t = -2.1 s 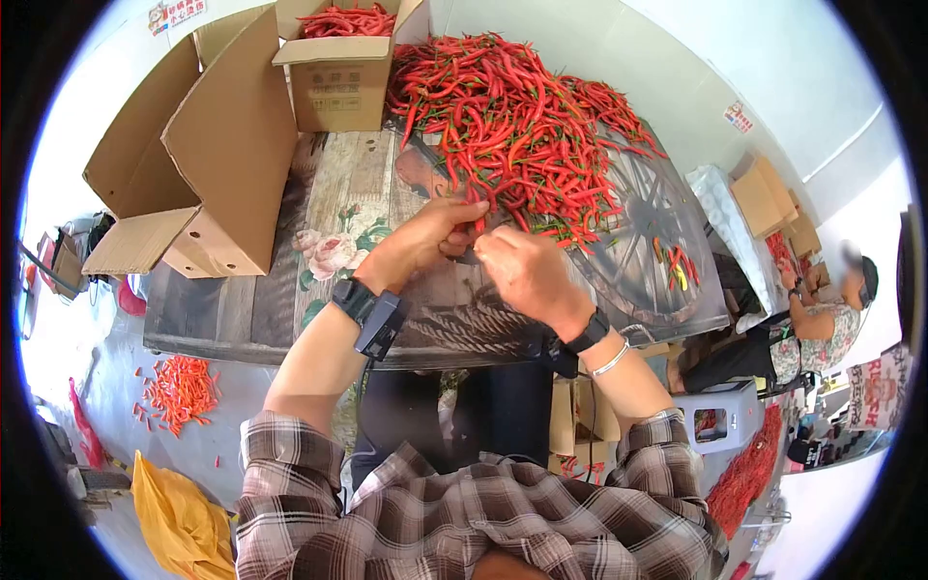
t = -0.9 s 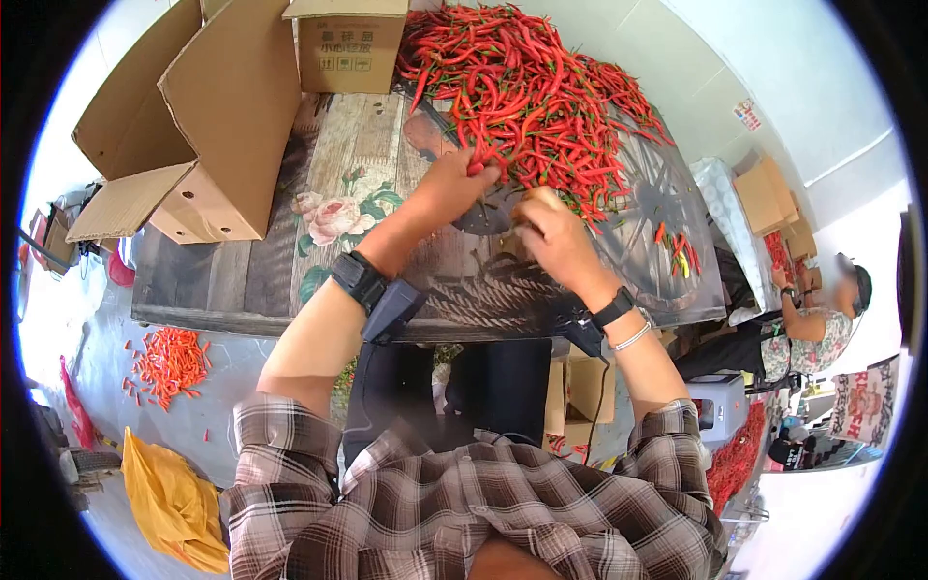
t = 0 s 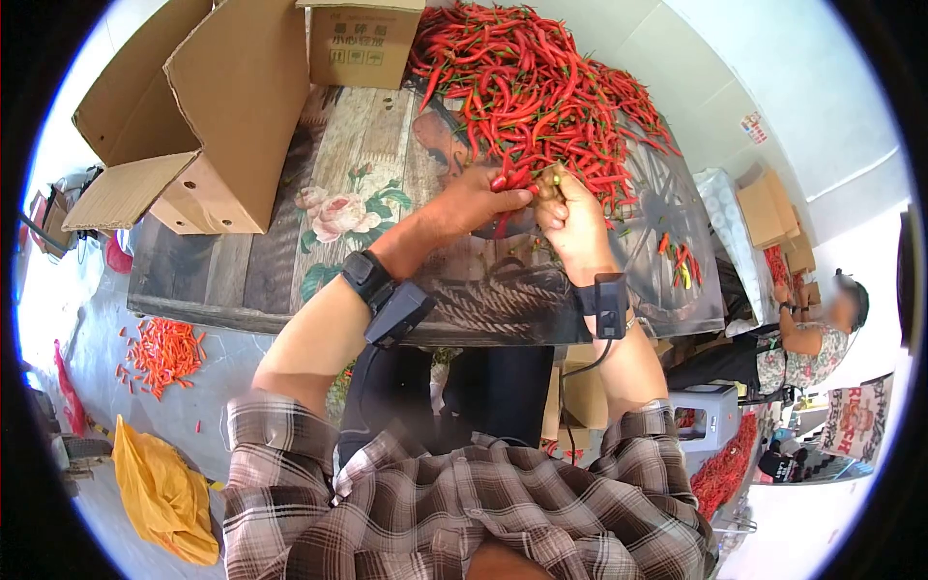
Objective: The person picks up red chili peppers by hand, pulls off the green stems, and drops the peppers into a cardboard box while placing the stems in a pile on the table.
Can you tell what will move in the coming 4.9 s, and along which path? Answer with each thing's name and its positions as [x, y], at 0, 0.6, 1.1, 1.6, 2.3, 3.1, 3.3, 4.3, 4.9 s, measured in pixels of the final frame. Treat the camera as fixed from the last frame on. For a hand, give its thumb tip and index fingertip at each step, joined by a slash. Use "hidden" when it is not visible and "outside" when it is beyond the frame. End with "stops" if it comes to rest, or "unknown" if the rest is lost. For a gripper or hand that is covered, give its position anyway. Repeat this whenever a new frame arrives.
bunch of red chili peppers: [508, 186] [520, 200] [487, 166] [476, 156] [485, 177] [466, 154] [474, 160] [450, 150] [475, 170]
left hand: [534, 193]/[529, 200] [540, 212]/[538, 222] [497, 138]/[515, 152] [493, 152]/[487, 166] [522, 183]/[516, 178] [496, 150]/[489, 160] [503, 151]/[497, 163] [455, 122]/[470, 136] [487, 145]/[505, 151]
right hand: [562, 164]/[550, 176] [552, 178]/[545, 185] [563, 183]/[549, 168] [574, 222]/[574, 214] [570, 199]/[572, 189] [517, 197]/[522, 207] [517, 197]/[522, 208] [523, 216]/[515, 205] [537, 187]/[536, 168]

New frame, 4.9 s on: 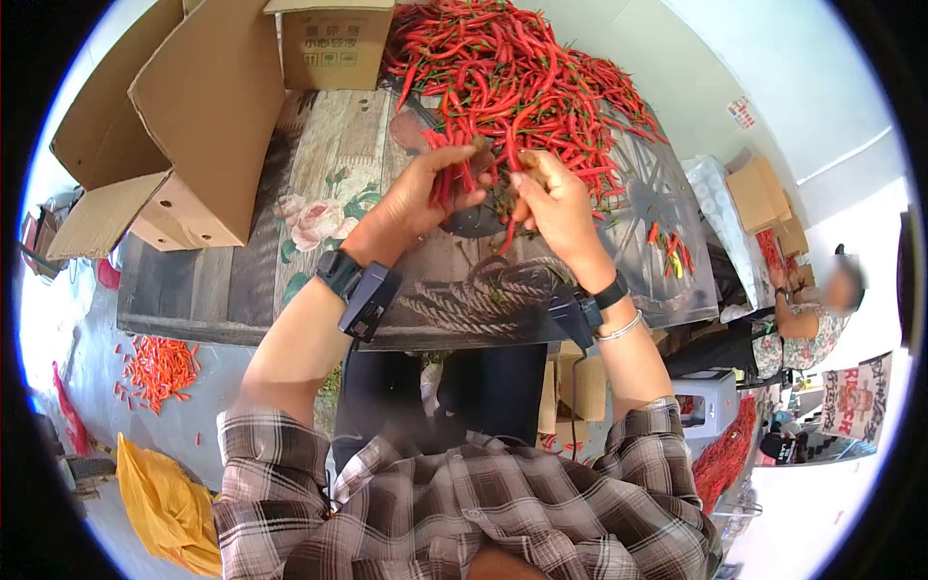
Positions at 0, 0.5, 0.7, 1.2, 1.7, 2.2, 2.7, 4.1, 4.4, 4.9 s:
bunch of red chili peppers: [452, 168] [469, 163] [460, 170] [432, 131] outside hidden hidden hidden hidden hidden
bunch of red chili peppers: hidden hidden hidden hidden hidden hidden hidden [448, 136] [472, 157] [500, 186]
left hand: [463, 143]/[483, 147] [493, 157]/[493, 165] [487, 155]/[490, 159] [461, 116]/[455, 124] outside [509, 185]/[514, 150] [467, 145]/[470, 135] [448, 150]/[440, 116] [460, 169]/[467, 149] [510, 201]/[501, 197]
right hand: [518, 183]/[515, 163] [511, 179]/[507, 150] [546, 179]/[536, 170] [602, 274]/[594, 273] [604, 277]/[595, 275] [598, 252]/[583, 264] [522, 234]/[522, 241] [523, 188]/[520, 206] [521, 183]/[509, 188] [528, 184]/[518, 180]

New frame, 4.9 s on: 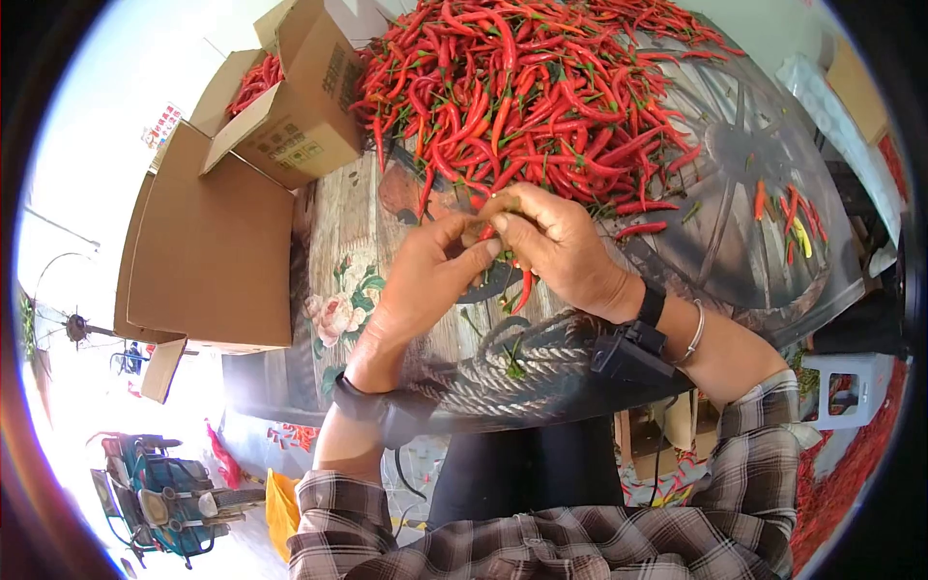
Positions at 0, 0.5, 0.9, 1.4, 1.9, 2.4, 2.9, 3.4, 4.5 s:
bunch of red chili peppers: [483, 232] [498, 240] [462, 231] [436, 204] [444, 213] [395, 181] [429, 207] [466, 239] [475, 216]
left hand: [496, 249]/[494, 242] [503, 252]/[507, 235] [479, 236]/[477, 215] [446, 199]/[451, 198] [440, 210]/[452, 207] [411, 186]/[404, 181] [449, 218]/[450, 200] [492, 252]/[494, 254] [473, 229]/[471, 203]
right hand: [502, 224]/[491, 221] [524, 182]/[516, 210] [536, 170]/[525, 197] [516, 195]/[504, 200] [499, 225]/[503, 239] [500, 236]/[493, 229] [503, 225]/[496, 213] [500, 232]/[505, 239] [531, 185]/[527, 178]

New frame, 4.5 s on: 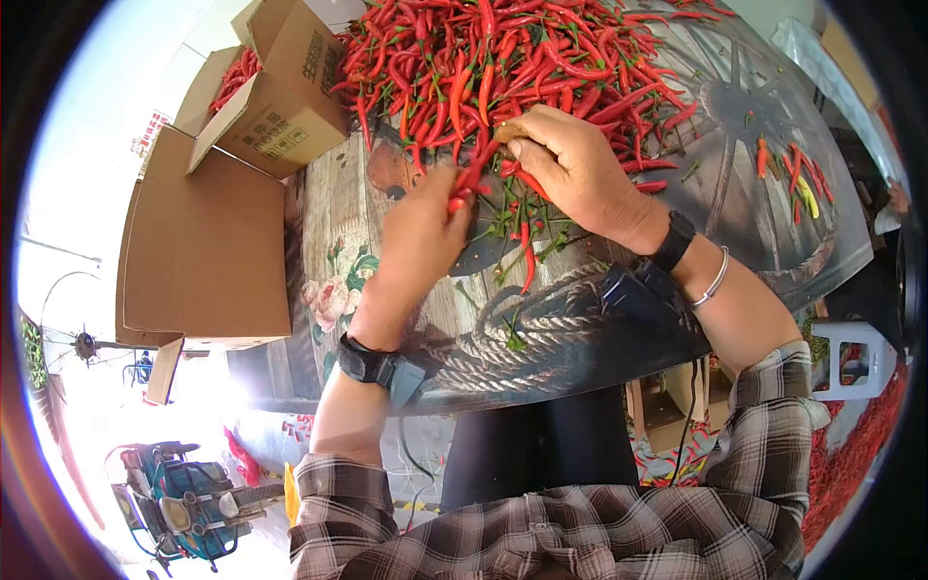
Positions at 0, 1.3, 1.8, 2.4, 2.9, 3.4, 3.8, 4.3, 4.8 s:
bunch of red chili peppers: [464, 186] [434, 192] [448, 204] [430, 188] [425, 203] [458, 227] [454, 225] [407, 144] [421, 190]
left hand: [463, 199]/[459, 173] [464, 184]/[473, 170] [485, 203]/[481, 181] [427, 164]/[449, 171] [415, 166]/[434, 187] [474, 189]/[491, 208] [482, 207]/[492, 210] [426, 120]/[421, 115] [442, 188]/[441, 187]
right hand: [518, 147]/[513, 141] [492, 192]/[488, 197] [497, 188]/[501, 214] [492, 188]/[486, 208] [488, 196]/[483, 219] [495, 181]/[505, 197] [500, 175]/[499, 204] [492, 197]/[483, 198] [494, 199]/[486, 204]

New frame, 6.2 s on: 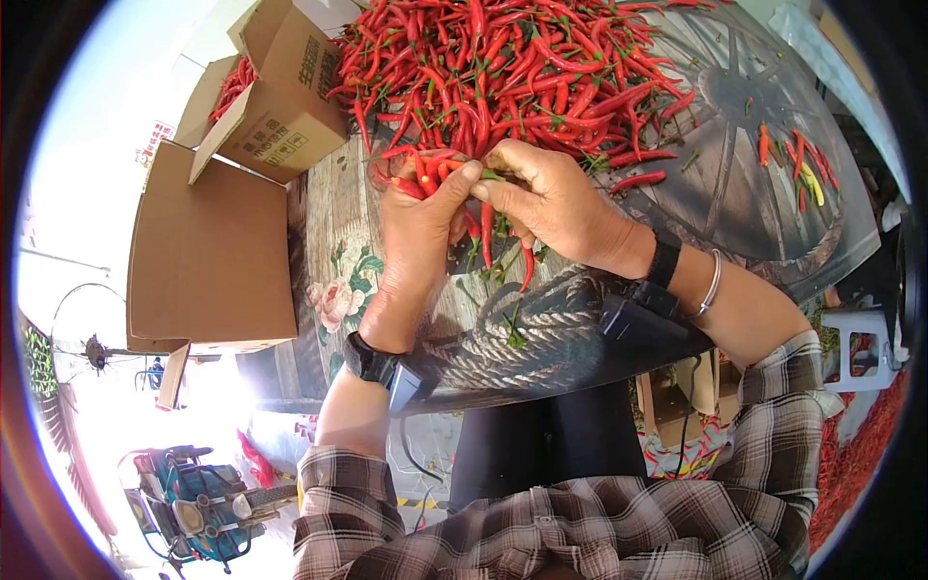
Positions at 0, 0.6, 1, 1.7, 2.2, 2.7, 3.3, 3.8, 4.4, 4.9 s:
bunch of red chili peppers: [431, 174] [435, 176] [433, 178] [414, 167] [447, 180] [458, 194] [431, 194] [417, 182] [451, 190] [208, 120]
curved red chili pepper: [486, 232] [495, 238] [480, 242] [523, 256] [501, 215] [484, 236] hidden hidden hidden hidden
left hand: [469, 165]/[460, 165] [470, 167]/[464, 168] [443, 156]/[460, 163] [462, 159]/[450, 161] [469, 171]/[478, 187] [493, 188]/[493, 198] [444, 203]/[447, 186] [437, 184]/[430, 158] [459, 196]/[456, 163] [211, 95]/[216, 101]
right hand: [484, 189]/[497, 197] [498, 158]/[500, 179] [498, 153]/[485, 172] [488, 181]/[503, 200] [506, 136]/[507, 165] [493, 161]/[503, 181] [496, 157]/[489, 174] [490, 160]/[486, 167] [491, 192]/[497, 206] [478, 205]/[492, 233]

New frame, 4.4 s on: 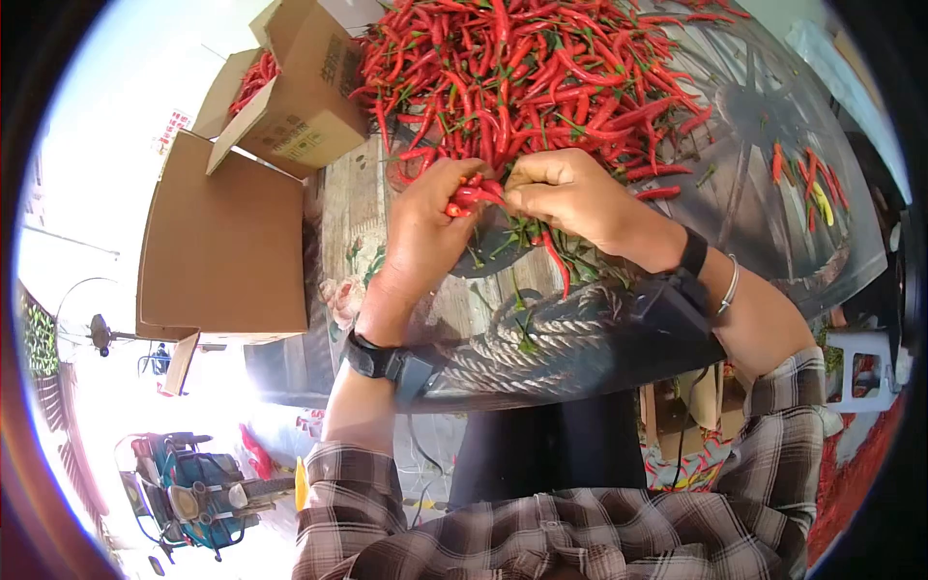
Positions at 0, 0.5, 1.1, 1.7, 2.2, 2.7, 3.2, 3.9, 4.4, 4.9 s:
bunch of red chili peppers: [471, 194] [232, 111] hidden hidden hidden hidden hidden hidden hidden hidden
bunch of red chili peppers: hidden hidden hidden [406, 214] [422, 168] [423, 175] [483, 186] [456, 184] [456, 180] [474, 214]
red chili pepper: hidden hidden hidden hidden hidden hidden [504, 214] [523, 220] [547, 222] [547, 202]
left hand: [478, 201]/[477, 168] [236, 87]/[241, 93] [324, 126]/[309, 103] [400, 238]/[397, 226] [436, 180]/[420, 170] [422, 170]/[424, 170] [487, 190]/[485, 184] [448, 174]/[446, 171] [471, 196]/[456, 187] [477, 220]/[475, 201]
right hand: [511, 198]/[516, 213] [498, 211]/[510, 239] [499, 212]/[507, 236] [500, 214]/[493, 226] [502, 214]/[495, 226] [501, 209]/[493, 216] [494, 212]/[510, 229] [500, 196]/[504, 214] [502, 195]/[508, 212] [501, 201]/[495, 199]

